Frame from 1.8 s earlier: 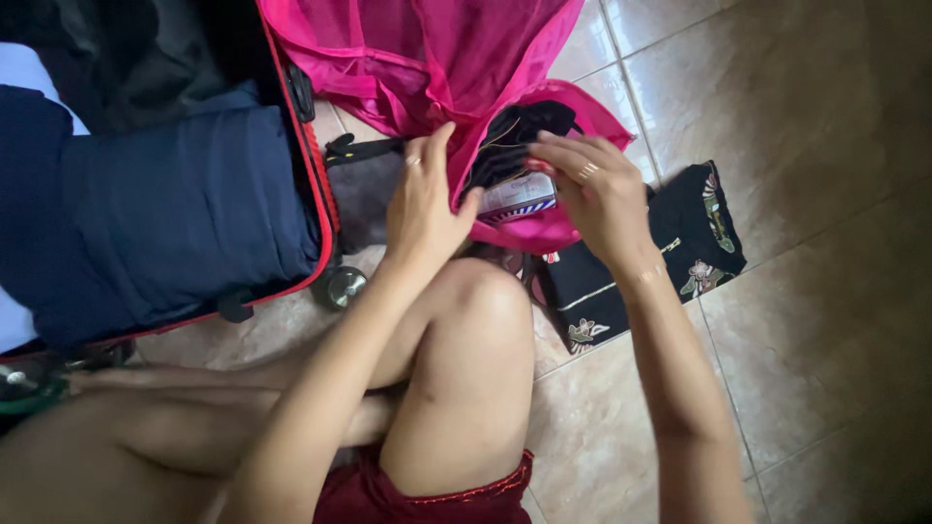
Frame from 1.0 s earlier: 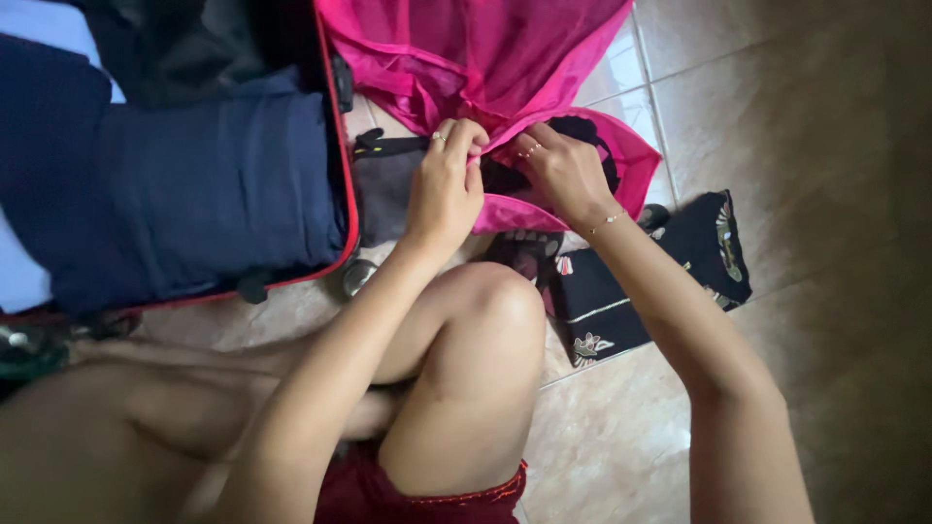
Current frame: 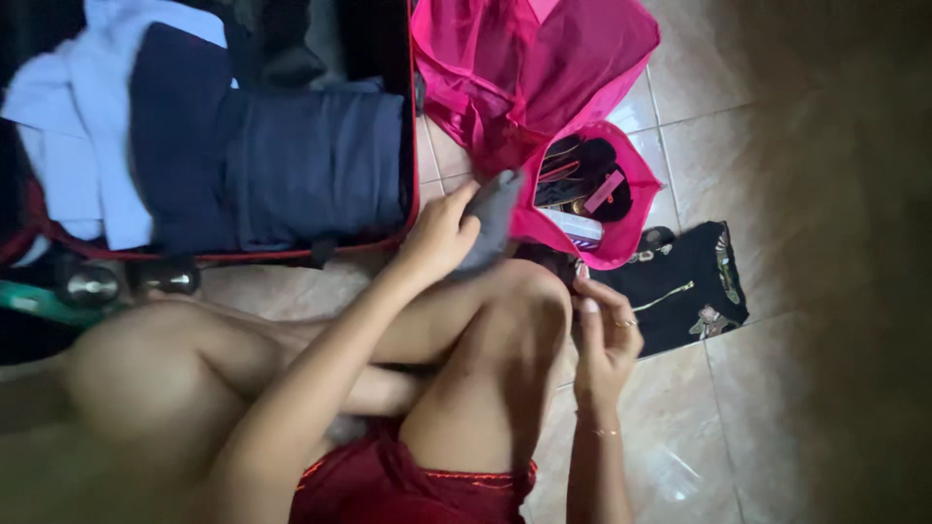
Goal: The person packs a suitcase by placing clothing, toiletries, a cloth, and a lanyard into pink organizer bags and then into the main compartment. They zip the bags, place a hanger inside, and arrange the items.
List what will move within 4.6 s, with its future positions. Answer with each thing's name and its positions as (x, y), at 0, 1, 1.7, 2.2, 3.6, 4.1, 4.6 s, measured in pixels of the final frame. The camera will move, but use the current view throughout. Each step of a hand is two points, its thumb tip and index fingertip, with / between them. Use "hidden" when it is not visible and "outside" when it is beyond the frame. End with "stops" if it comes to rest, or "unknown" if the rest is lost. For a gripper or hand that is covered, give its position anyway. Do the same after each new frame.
small pink zip pouch: (582, 196) (582, 196) (589, 198) (592, 208) (561, 242) stops
flat grey fabric case: (488, 221) (478, 366) (585, 200) (588, 217) (556, 235) stops
left hand: (466, 215)/(471, 186) (482, 350)/(493, 324) (516, 199)/(519, 152) (580, 261)/(610, 239) (335, 359)/(349, 345) (341, 346)/(354, 334) (370, 352)/(383, 338)
right hand: (588, 297)/(587, 278) (471, 440)/(477, 386) (569, 215)/(550, 193) (637, 300)/(633, 292) (482, 411)/(487, 383) (510, 440)/(505, 408) (548, 433)/(553, 434)

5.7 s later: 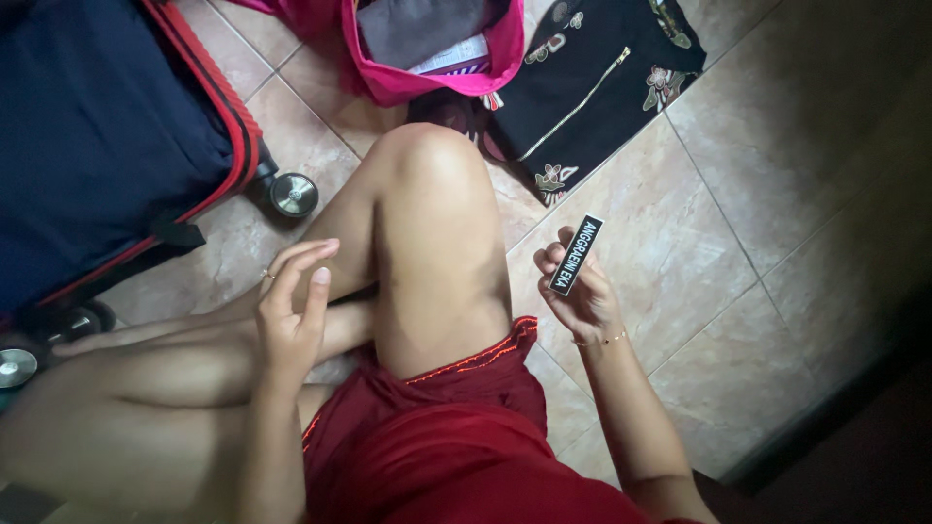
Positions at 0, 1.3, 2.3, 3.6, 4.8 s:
small pink zip pouch: (431, 41) (431, 41) outside outside outside
black name tag: (577, 255) outside hidden hidden hidden
left hand: (323, 268)/(330, 248) (321, 261)/(327, 239) outside outside outside
right hand: (576, 261)/(566, 233) outside outside outside outside

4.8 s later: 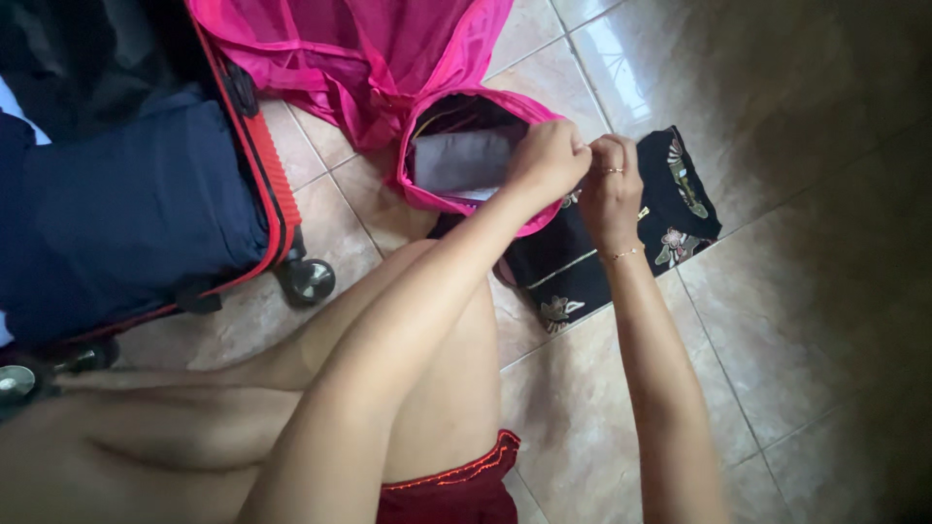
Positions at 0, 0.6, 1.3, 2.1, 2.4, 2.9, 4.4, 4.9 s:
small pink zip pouch: (481, 160) (482, 159) (478, 160) (492, 163) (536, 158) (509, 150) (119, 51) (168, 72)
left hand: (583, 151)/(572, 154) (591, 150)/(577, 152) (586, 156)/(587, 151) (584, 162)/(571, 164) (511, 152)/(511, 149) (406, 158)/(397, 160) (118, 148)/(54, 120) (45, 134)/(1, 118)
right hand: (597, 148)/(596, 140) (599, 163)/(598, 147) (597, 166)/(593, 149) (618, 168)/(617, 163) (657, 183)/(657, 183) (497, 202)/(498, 89) (170, 92)/(72, 1) (156, 120)/(82, 70)

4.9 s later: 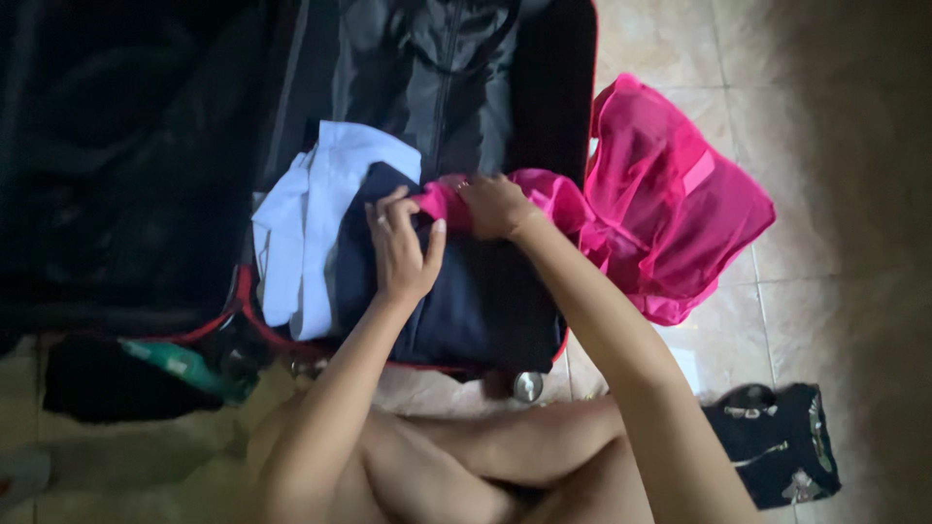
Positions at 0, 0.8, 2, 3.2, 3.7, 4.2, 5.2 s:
small pink zip pouch: (502, 204) (498, 196) (498, 197) (503, 198) (497, 188) (522, 188) (515, 185)
large pink mesh organizer bag: (673, 196) (673, 196) (669, 223) (800, 65) (441, 49) (440, 41) (433, 35)
left hand: (447, 223)/(418, 197) (545, 244)/(508, 179) (535, 243)/(506, 182) (544, 245)/(509, 182) (548, 235)/(506, 167) (544, 226)/(515, 166) (537, 229)/(513, 168)
right hand: (466, 225)/(442, 173) (605, 207)/(612, 179) (733, 221)/(804, 227) outside (534, 29)/(555, 26) (366, 99)/(337, 21) (380, 108)/(375, 30)

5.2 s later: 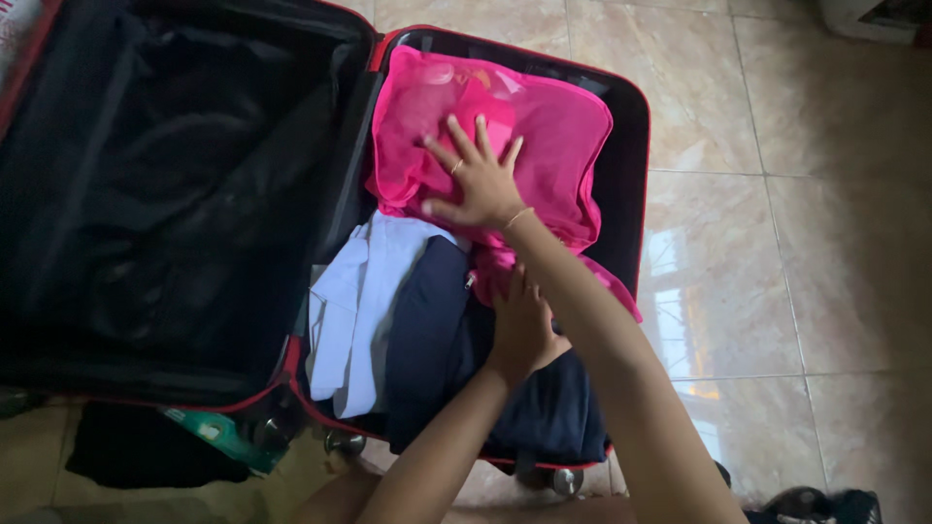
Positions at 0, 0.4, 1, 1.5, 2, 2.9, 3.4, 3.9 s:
small pink zip pouch: (556, 287) (557, 286) (534, 280) (549, 290) stops
left hand: (578, 334)/(556, 272) (579, 328)/(556, 264) (592, 328)/(553, 258) (525, 303)/(514, 258) (454, 344)/(427, 293) outside outside (68, 515)/outside
right hand: (430, 206)/(434, 137) (450, 172)/(470, 121) (533, 193)/(555, 151) (527, 414)/(546, 366) (474, 472)/(484, 373) (481, 474)/(504, 416) outside (204, 429)/(204, 391)

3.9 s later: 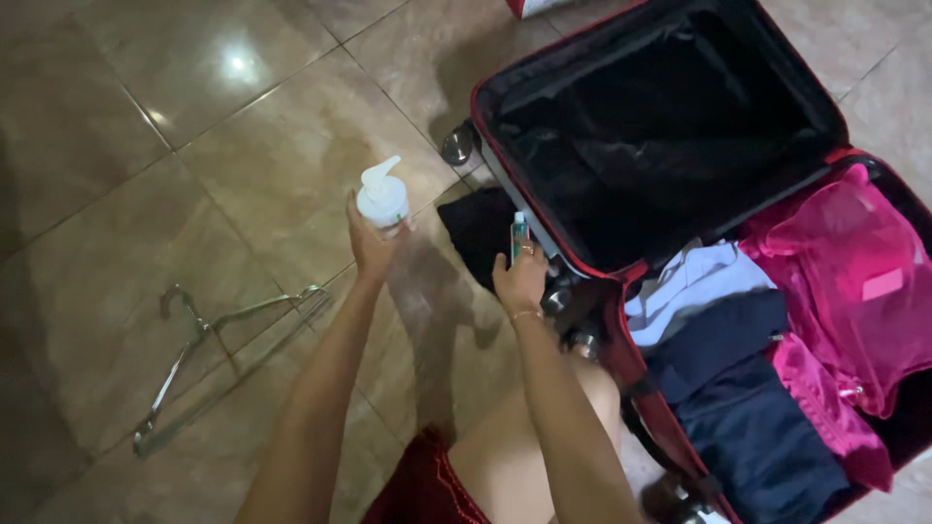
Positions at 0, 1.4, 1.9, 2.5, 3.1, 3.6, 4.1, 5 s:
white pump bottle: (383, 201) (823, 275) outside (631, 181) (642, 193) stops
green toothpaste tube: (520, 240) (520, 240) (520, 240) (520, 240) (520, 240) (498, 260) (592, 122) (553, 175)
black cloth: (478, 233) (478, 233) (478, 233) (478, 233) (478, 233) (456, 239) (441, 263) (437, 281)
black suitcase divider flap: (663, 131) (642, 146) (709, 234) (734, 283) stops
left hand: (406, 224)/(353, 193) (563, 166)/(539, 110) (687, 371)/(721, 363) (581, 397)/(597, 370) (460, 229)/(424, 217) (428, 246)/(410, 225) (404, 271)/(357, 249) (420, 317)/(420, 306)
right hand: (500, 257)/(521, 238) (718, 291)/(799, 289) (850, 244)/outside (599, 180)/(645, 181) (547, 205)/(554, 193) (500, 271)/(517, 230) (589, 158)/(605, 131) (472, 259)/(481, 257)

